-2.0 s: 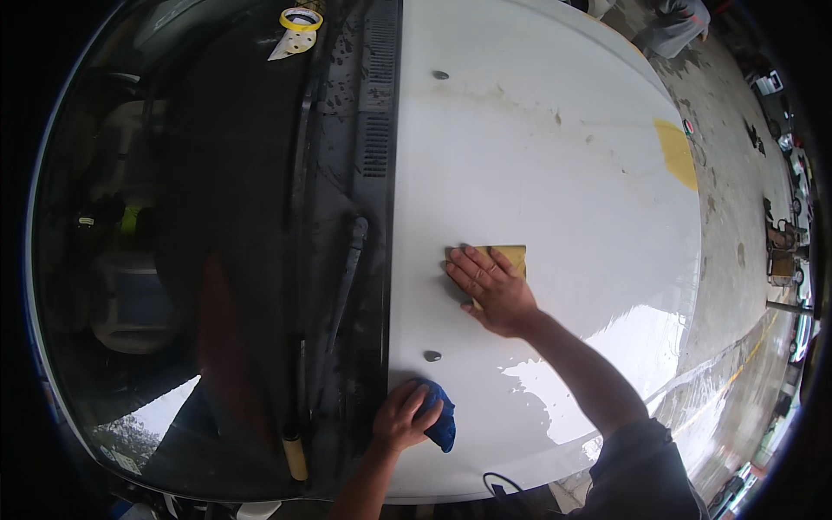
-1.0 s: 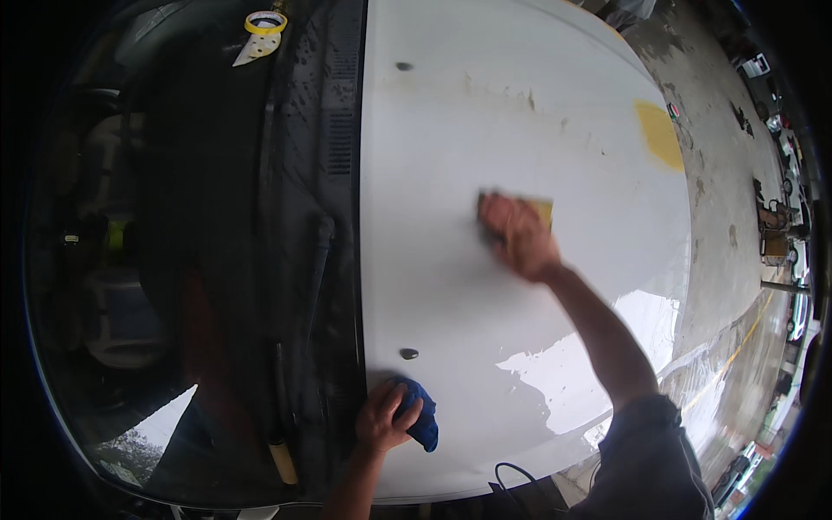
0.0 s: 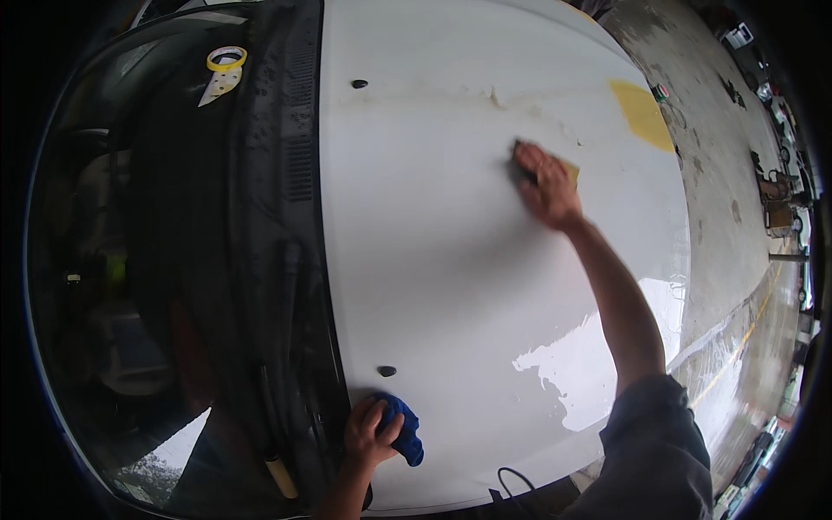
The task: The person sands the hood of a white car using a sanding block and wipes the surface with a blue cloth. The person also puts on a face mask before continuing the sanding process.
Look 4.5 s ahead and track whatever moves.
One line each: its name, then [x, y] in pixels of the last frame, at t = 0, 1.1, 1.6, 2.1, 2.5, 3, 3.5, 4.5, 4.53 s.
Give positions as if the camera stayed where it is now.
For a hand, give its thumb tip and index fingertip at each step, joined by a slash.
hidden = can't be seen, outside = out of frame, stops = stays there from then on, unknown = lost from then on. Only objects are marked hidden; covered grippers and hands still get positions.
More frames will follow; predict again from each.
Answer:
yellow and black sandpaper: [560, 178] [551, 184] [540, 222] [543, 252] [503, 244] [496, 268] [427, 267] [393, 296] [396, 303]
right hand: [528, 191]/[523, 156] [517, 196]/[519, 160] [506, 227]/[505, 191] [501, 259]/[500, 218] [467, 257]/[461, 217] [452, 284]/[438, 245] [389, 291]/[370, 257] [366, 332]/[345, 298] [370, 343]/[347, 309]

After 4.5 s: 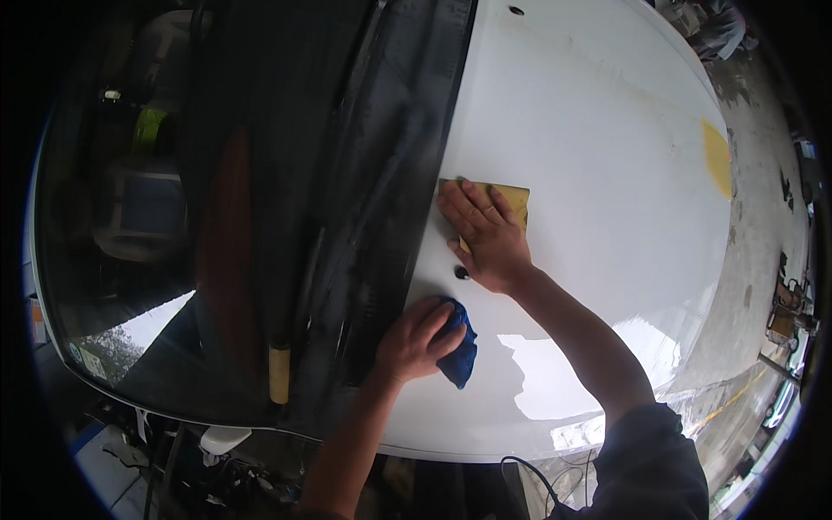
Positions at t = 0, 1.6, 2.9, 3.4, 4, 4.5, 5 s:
blue cloth: [456, 344] [401, 385] [344, 427] [345, 426] [340, 427] [272, 418] [264, 377]
yellow and black sandpaper: [495, 209] [472, 323] [436, 399] [465, 314] [443, 406] hidden hidden
left hand: [453, 341]/[464, 327] [438, 397]/[425, 370] [357, 431]/[334, 410] [360, 429]/[339, 407] [351, 423]/[330, 406] [286, 432]/[260, 420] [258, 404]/[252, 364]
right hand: [450, 243]/[442, 198] [412, 336]/[416, 293] [406, 412]/[389, 390] [409, 319]/[416, 278] [411, 421]/[404, 390] [687, 355]/[673, 335] unknown

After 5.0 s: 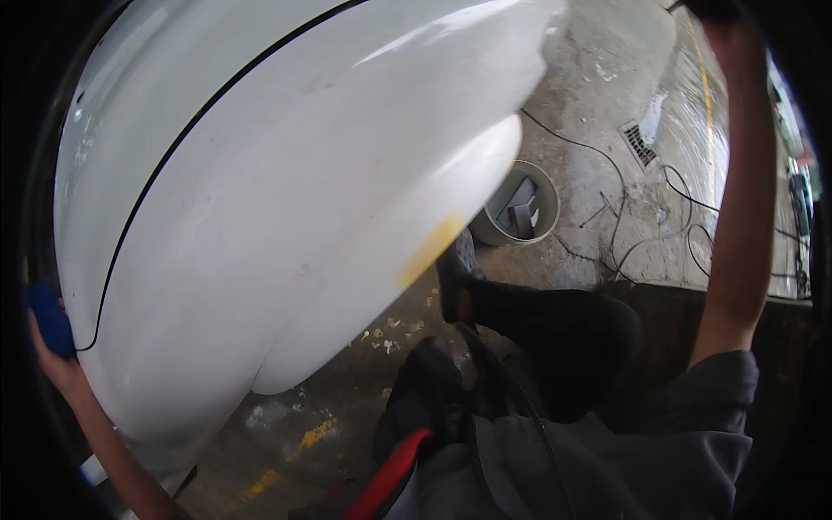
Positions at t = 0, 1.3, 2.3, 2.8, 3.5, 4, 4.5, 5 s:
blue cloth: [49, 320] [470, 215] hidden [87, 127] [96, 100] [185, 13] [87, 206] [68, 191]
yellow and black sandpaper: hidden [489, 208] [591, 140] outside [361, 5] outside [147, 54] [125, 91]

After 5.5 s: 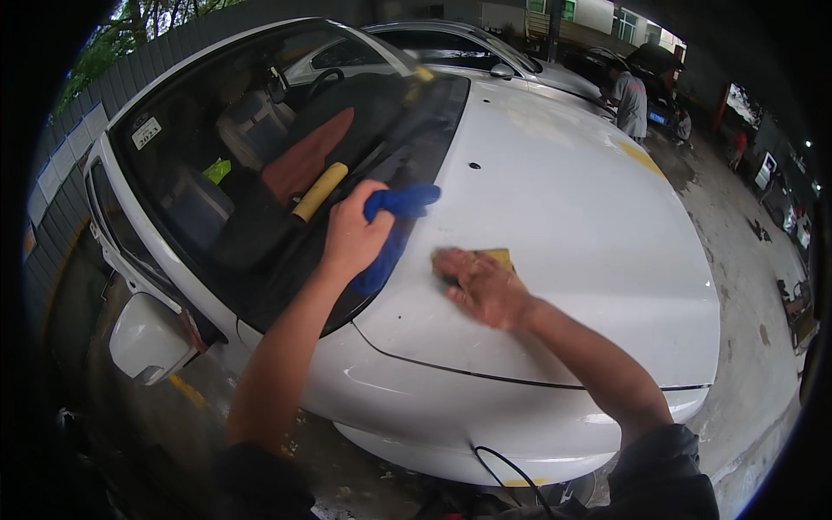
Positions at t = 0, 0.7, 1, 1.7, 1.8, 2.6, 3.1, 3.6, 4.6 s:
blue cloth: [390, 227] [360, 264] [356, 264] [357, 266] [362, 260] [349, 258] stops
yellow and black sandpaper: [484, 266] [473, 254] [467, 262] [458, 275] [477, 240] [434, 313] [418, 334] [428, 323] [438, 310]
left hand: [385, 210]/[386, 192] [344, 244]/[342, 226] [342, 246]/[341, 227] [345, 243]/[342, 226] [344, 238]/[341, 221] [330, 230]/[324, 216] stops
right hand: [448, 283]/[443, 252] [445, 279]/[438, 246] [434, 277]/[428, 245] [419, 285]/[416, 255] [429, 255]/[430, 231] [401, 327]/[395, 293] [387, 341]/[382, 303] [394, 330]/[388, 295] [404, 318]/[395, 284]

